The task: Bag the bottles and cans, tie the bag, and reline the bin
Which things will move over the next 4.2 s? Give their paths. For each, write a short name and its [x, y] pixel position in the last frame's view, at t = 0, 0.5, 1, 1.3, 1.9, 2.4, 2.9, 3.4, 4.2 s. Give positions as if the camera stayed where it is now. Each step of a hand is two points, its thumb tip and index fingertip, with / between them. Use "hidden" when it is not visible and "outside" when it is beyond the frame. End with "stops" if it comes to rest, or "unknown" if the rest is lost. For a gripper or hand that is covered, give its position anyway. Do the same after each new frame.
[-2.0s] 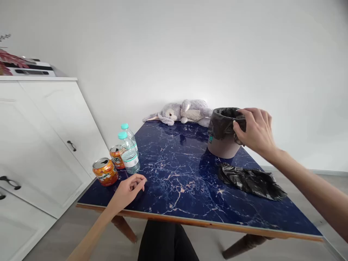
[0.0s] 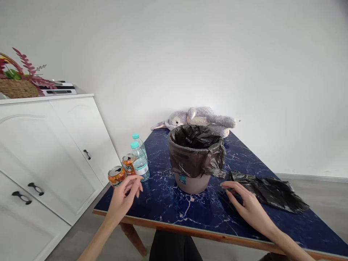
taupe plastic waste bin: [194, 162] [194, 162] [194, 162] [194, 162] [197, 171] [199, 175] stops
translucent gray-black bin liner: [196, 150] [196, 150] [196, 150] [196, 150] [199, 161] [199, 164] stops
clear bottle with teal cap: [140, 163] [143, 165] [154, 97] [190, 128] [193, 156] stops
clear bottle with teal cap: [140, 146] [140, 146] [140, 146] [140, 146] [140, 146] [140, 146] [140, 152] [159, 95] [190, 148]
left hand: [141, 181]/[143, 180] [146, 148]/[144, 142] [157, 75]/[135, 30] [200, 112]/[192, 103] [186, 92]/[200, 106] [142, 104]/[160, 117] [144, 138]/[140, 132] [139, 100]/[124, 76] [168, 125]/[168, 127]
right hand: [226, 191]/[221, 185] [226, 192]/[220, 194] [239, 136]/[232, 136] [197, 123]/[200, 122] [200, 138]/[201, 132] [200, 141]/[201, 133] [202, 144]/[202, 133] [196, 139]/[201, 131] [196, 137]/[200, 132]

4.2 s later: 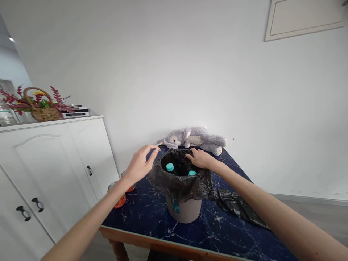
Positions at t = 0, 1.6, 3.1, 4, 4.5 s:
orange soda can: [119, 200] [119, 200] [174, 153] [179, 171] [179, 171]
left hand: [158, 150]/[160, 150] [177, 151]/[174, 142] [178, 160]/[175, 143] [138, 143]/[168, 139] [149, 162]/[157, 155]
right hand: [186, 157]/[190, 152] [187, 158]/[191, 154] [187, 158]/[192, 153] [186, 155]/[190, 152] [211, 165]/[210, 172]

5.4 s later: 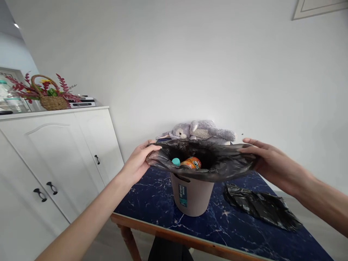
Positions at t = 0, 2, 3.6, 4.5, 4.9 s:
translucent gray-black bin liner: [202, 161] [212, 159] [194, 154] [195, 160] [191, 153]
left hand: [163, 147]/[152, 150] [185, 149]/[184, 145] [180, 131]/[177, 149] [201, 157]/[201, 138] [198, 166]/[188, 151]
right hand: [237, 149]/[240, 142] [239, 162]/[234, 154] [198, 132]/[208, 147] [179, 155]/[185, 164] [184, 138]/[185, 152]

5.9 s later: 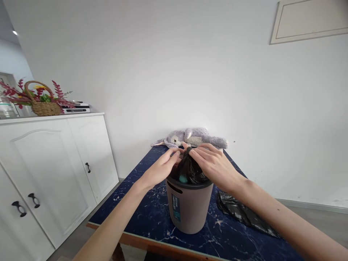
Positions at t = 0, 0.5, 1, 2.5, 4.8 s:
translucent gray-black bin liner: [188, 169] [188, 168] [188, 169] [194, 173] [252, 163]
left hand: [182, 152]/[186, 152] [190, 151]/[189, 156] [190, 150]/[188, 149] [169, 153]/[168, 153] [147, 184]/[149, 186]
right hand: [198, 156]/[187, 157] [212, 163]/[184, 145] [201, 163]/[192, 156] [214, 166]/[224, 176] [261, 144]/[263, 143]

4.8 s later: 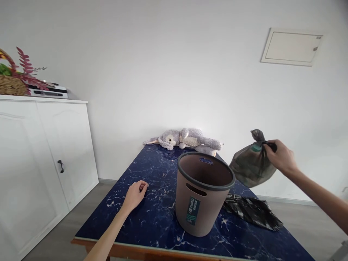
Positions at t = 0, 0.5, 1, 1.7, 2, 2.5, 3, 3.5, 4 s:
taupe plastic waste bin: [202, 196] [202, 196] [202, 196] [203, 192] [195, 179] [196, 174] stops
translucent gray-black bin liner: [252, 164] [237, 171] [240, 178] [237, 176] stops
folded black garbage bag: [253, 212] [253, 212] [253, 212] [253, 212] [253, 212] [253, 212] [233, 215] [254, 227] [243, 235]
left hand: [148, 185]/[148, 188] [149, 184]/[149, 188] [150, 184]/[149, 187] [151, 184]/[150, 187] [151, 183]/[150, 186] [151, 184]/[151, 187] [158, 194]/[156, 196] [181, 214]/[180, 218] [236, 216]/[230, 210]
right hand: [263, 146]/[263, 145] [243, 164]/[246, 164] [251, 171]/[256, 169] [202, 220]/[216, 197] [204, 208]/[209, 193] [231, 217]/[230, 206] [266, 227]/[260, 212] [297, 242]/[285, 231] [287, 244]/[273, 233]

